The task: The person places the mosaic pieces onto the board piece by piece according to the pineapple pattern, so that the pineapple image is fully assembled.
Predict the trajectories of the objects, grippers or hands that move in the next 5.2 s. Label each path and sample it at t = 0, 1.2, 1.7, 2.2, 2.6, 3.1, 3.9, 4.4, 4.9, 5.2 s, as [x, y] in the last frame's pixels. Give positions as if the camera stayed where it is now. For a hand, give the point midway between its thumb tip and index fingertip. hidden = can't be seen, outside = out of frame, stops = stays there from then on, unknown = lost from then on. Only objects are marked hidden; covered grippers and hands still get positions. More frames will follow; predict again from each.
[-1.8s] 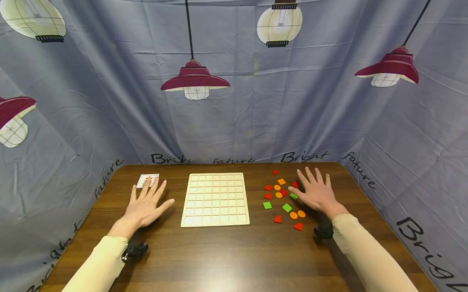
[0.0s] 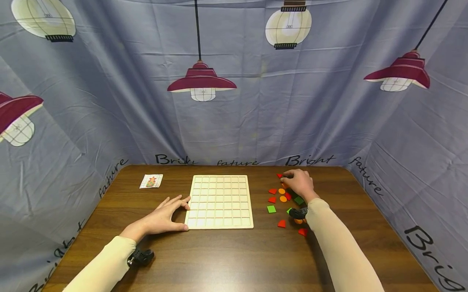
small red triangle piece: [279, 175] [279, 176] [279, 176] [275, 174] [243, 177] [221, 184] stops
right hand: [288, 177] [286, 177] [286, 177] [282, 175] [248, 178] [227, 185] [224, 186] [227, 183] [265, 176] [290, 178]

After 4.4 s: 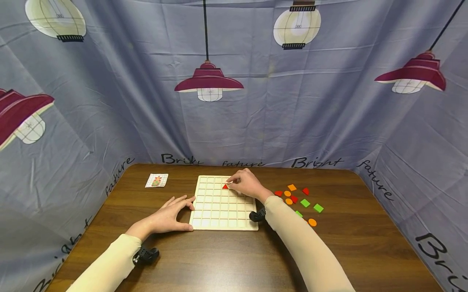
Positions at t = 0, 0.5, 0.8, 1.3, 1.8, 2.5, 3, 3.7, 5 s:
orange square piece: [292, 187] [292, 187] [292, 187] [292, 187] [292, 189] [292, 189] [292, 190] [273, 184] [226, 192]
right hand: [232, 184] [271, 177] [297, 181] [299, 188] [300, 190] [300, 190] [300, 191] [281, 185] [232, 194]

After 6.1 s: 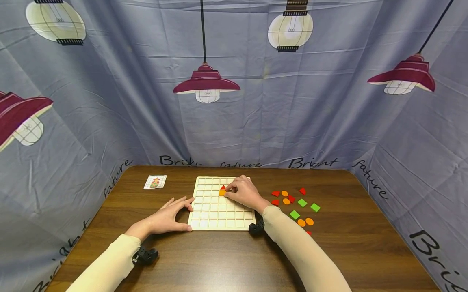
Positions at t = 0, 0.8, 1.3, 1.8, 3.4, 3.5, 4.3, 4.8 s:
red quarter-circle piece: [303, 191] [303, 191] [303, 191] [303, 191] [302, 191] [303, 191] [296, 188] [260, 187]
right hand: [229, 194] [262, 184] [288, 186] [308, 192] [309, 193] [309, 193] [302, 190] [266, 189]

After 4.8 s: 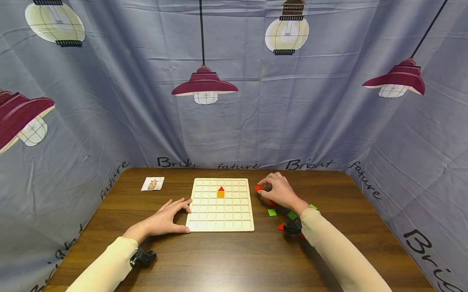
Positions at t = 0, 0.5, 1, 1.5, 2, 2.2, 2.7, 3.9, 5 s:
red quarter-circle piece: [258, 188] [234, 192] [229, 193] stops
right hand: [263, 190] [239, 195] [233, 195] [234, 195] [234, 194] [234, 193] [247, 188] [280, 195] [275, 193]

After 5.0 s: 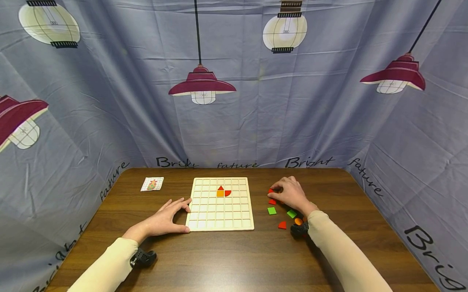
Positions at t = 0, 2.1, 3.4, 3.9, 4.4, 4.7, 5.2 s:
red quarter-circle piece: [271, 191] [263, 189] [213, 192] stops
right hand: [275, 193] [270, 191] [219, 194] [219, 194] [220, 193] [230, 184] [258, 177]

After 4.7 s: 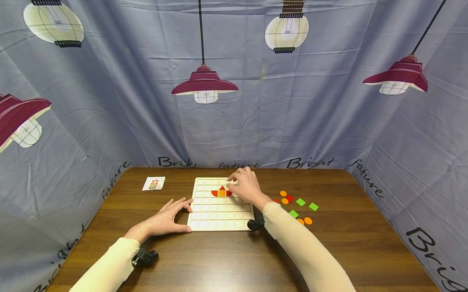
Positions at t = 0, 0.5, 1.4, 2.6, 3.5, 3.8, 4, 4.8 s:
orange circle piece: [283, 194] [283, 194] [283, 193] [281, 191] [258, 189] [239, 192] [231, 197] [221, 200]
right hand: [232, 184] [260, 177] [290, 193] [286, 193] [264, 190] [244, 196] [236, 199] [227, 201]

